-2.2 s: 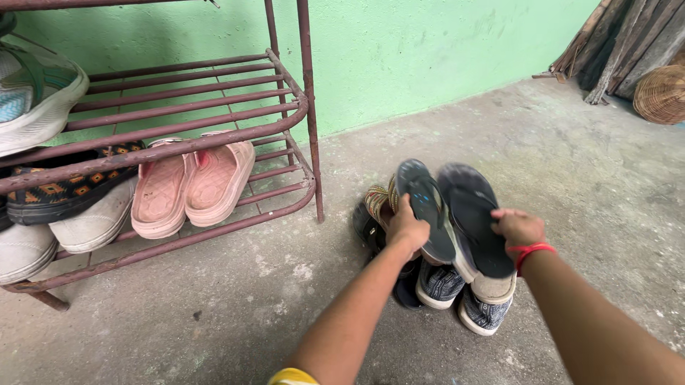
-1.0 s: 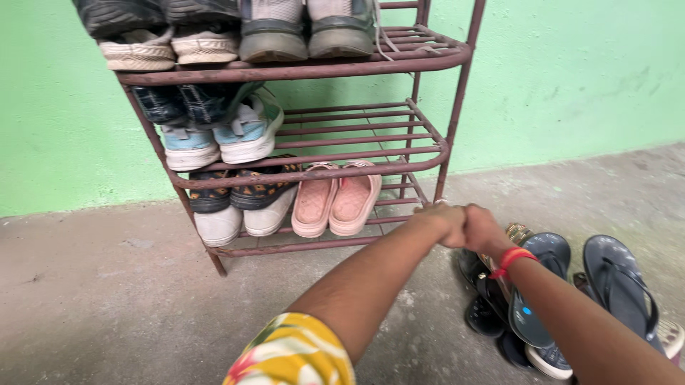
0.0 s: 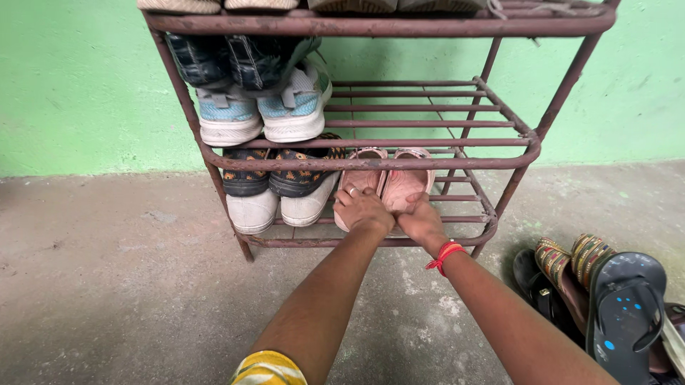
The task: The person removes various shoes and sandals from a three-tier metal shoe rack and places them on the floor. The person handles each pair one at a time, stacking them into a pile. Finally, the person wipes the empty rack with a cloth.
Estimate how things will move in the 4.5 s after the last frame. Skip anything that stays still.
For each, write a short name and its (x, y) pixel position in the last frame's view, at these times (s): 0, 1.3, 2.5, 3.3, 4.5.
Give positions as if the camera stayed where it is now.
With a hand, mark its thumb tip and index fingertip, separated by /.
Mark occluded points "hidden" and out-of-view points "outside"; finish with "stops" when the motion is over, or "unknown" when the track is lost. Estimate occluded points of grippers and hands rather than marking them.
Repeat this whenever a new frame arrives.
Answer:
pink slide sandal: (360, 184) (431, 206) outside (674, 313) (684, 324)
pink slide sandal: (407, 182) (492, 207) outside outside hidden
left hand: (387, 215)/(361, 193) (484, 213)/(425, 195) outside/(659, 271) outside/(641, 294) (415, 232)/(414, 198)
right hand: (393, 215)/(414, 200) (520, 218)/(493, 202) outside outside (420, 219)/(419, 205)

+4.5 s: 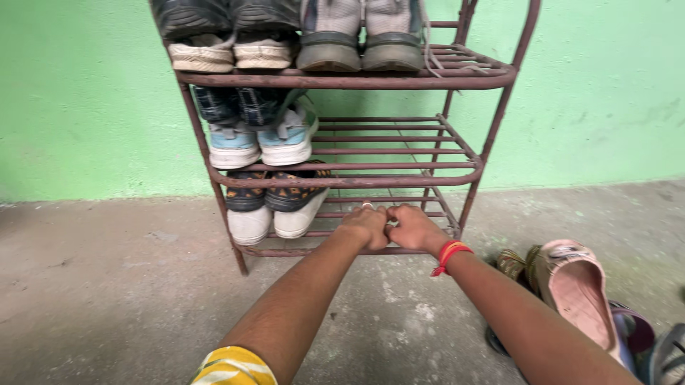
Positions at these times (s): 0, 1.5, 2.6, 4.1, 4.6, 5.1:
black and orange patterned shoe: (245, 190) (239, 195) (240, 199) (274, 229) (310, 250) (356, 242)
black and orange patterned shoe: (296, 186) (300, 192) (331, 213) (336, 206) (344, 209) (437, 239)
left hand: (384, 240)/(383, 214) (265, 202)/(265, 185) (255, 219)/(256, 212) (330, 281)/(332, 229) (391, 277)/(375, 236) (427, 265)/(411, 216)
right hand: (388, 230)/(388, 220) (285, 224)/(304, 182) (347, 241)/(335, 214) (332, 242)/(323, 233) (366, 236)/(360, 215) (421, 229)/(422, 221)

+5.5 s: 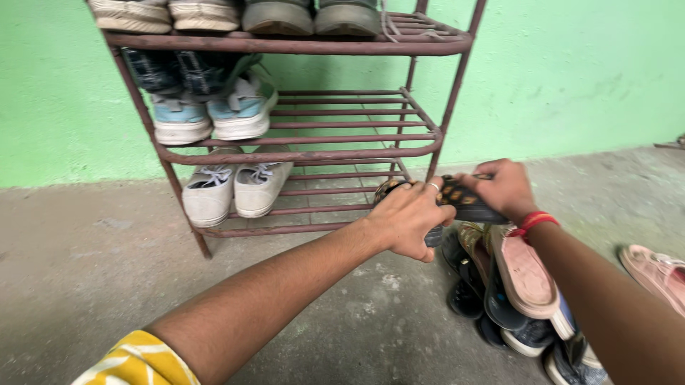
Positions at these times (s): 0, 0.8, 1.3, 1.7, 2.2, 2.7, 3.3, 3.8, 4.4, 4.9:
black and orange patterned shoe: (405, 205) (565, 232) (579, 240) (585, 230) (581, 251) stops
black and orange patterned shoe: (469, 199) (617, 265) (599, 297) (594, 294) (617, 290) stops
white canvas sneaker: (211, 189) (211, 189) (211, 189) (211, 189) (211, 189) (211, 189) (209, 202) (223, 205) (265, 218) (352, 234)
white canvas sneaker: (261, 184) (261, 184) (261, 184) (261, 184) (261, 184) (261, 184) (259, 189) (267, 189) (315, 205) (416, 216)
left hand: (423, 258)/(440, 225) (545, 273)/(556, 272) (565, 289)/(608, 273) (563, 282)/(595, 243) (402, 232)/(414, 209) (288, 223)/(287, 199) (233, 208)/(217, 180) (250, 206)/(238, 184) (319, 233)/(317, 215) (403, 229)/(389, 207)
right hand: (460, 178)/(470, 186) (624, 238)/(632, 247) (602, 280)/(608, 269) (602, 232)/(612, 233) (446, 201)/(443, 194) (290, 219)/(289, 202) (247, 229)/(248, 187) (264, 228)/(267, 202) (333, 235)/(326, 214) (408, 212)/(402, 209)

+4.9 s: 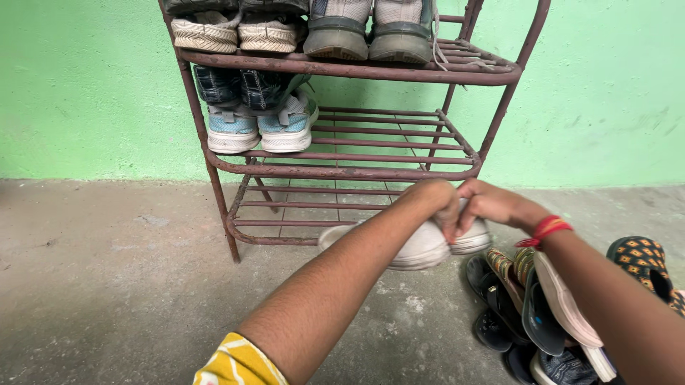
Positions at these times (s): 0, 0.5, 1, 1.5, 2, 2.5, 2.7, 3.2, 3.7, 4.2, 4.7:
white canvas sneaker: (396, 246) (479, 265) outside outside outside outside outside outside outside outside outside
white canvas sneaker: (462, 233) (558, 237) outside outside outside outside outside outside outside outside outside
left hand: (453, 245)/(435, 223) (547, 260)/(517, 246) outside outside outside outside outside outside outside outside outside
right hand: (458, 229)/(452, 225) (530, 215)/(525, 219) outside outside outside outside outside outside outside outside outside

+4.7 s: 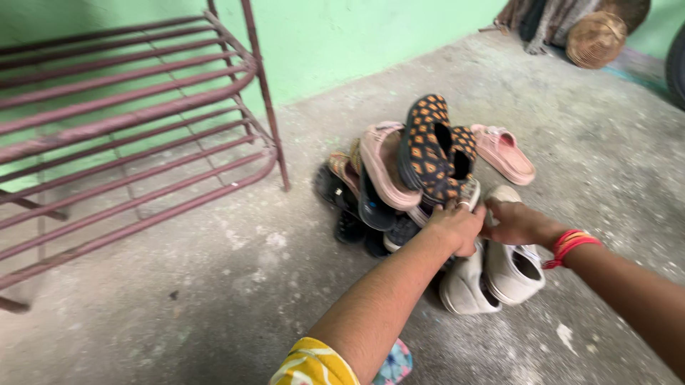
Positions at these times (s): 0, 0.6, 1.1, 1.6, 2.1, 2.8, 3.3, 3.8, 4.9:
left hand: (471, 249)/(479, 203) (317, 158)/(317, 110) (173, 104)/(172, 64) (34, 80)/(24, 29) outside outside outside outside outside
right hand: (478, 234)/(486, 205) (330, 145)/(333, 139) (169, 91)/(184, 86) (5, 62)/(24, 57) outside outside outside outside outside

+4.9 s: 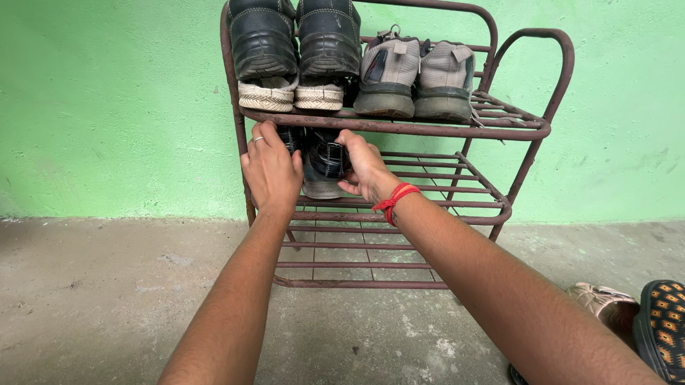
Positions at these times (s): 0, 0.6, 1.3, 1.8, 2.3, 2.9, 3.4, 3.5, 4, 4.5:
glossy black shoe: (285, 141) (285, 146) (277, 150) (296, 153) (417, 223) (591, 349) (548, 330) (534, 331) (486, 310) (462, 339)
glossy black shoe: (327, 156) (321, 157) (326, 157) (374, 165) (532, 227) (661, 282) (604, 317) (588, 322) (514, 304) (501, 337)
left hand: (297, 153)/(271, 130) (298, 159)/(272, 130) (309, 175)/(279, 174) (373, 188)/(350, 190) (523, 234)/(509, 225) (648, 341)/(602, 315) (604, 353)/(575, 339) (591, 350)/(565, 339) (525, 332)/(512, 332) (507, 368)/(507, 360)
right hand: (339, 139)/(336, 149) (330, 146)/(343, 146) (332, 148)/(329, 142) (398, 156)/(388, 150) (543, 203)/(514, 201) (675, 251)/(636, 259) (610, 294)/(597, 298) (591, 297)/(580, 302) (531, 291)/(524, 297) (504, 351)/(505, 347)

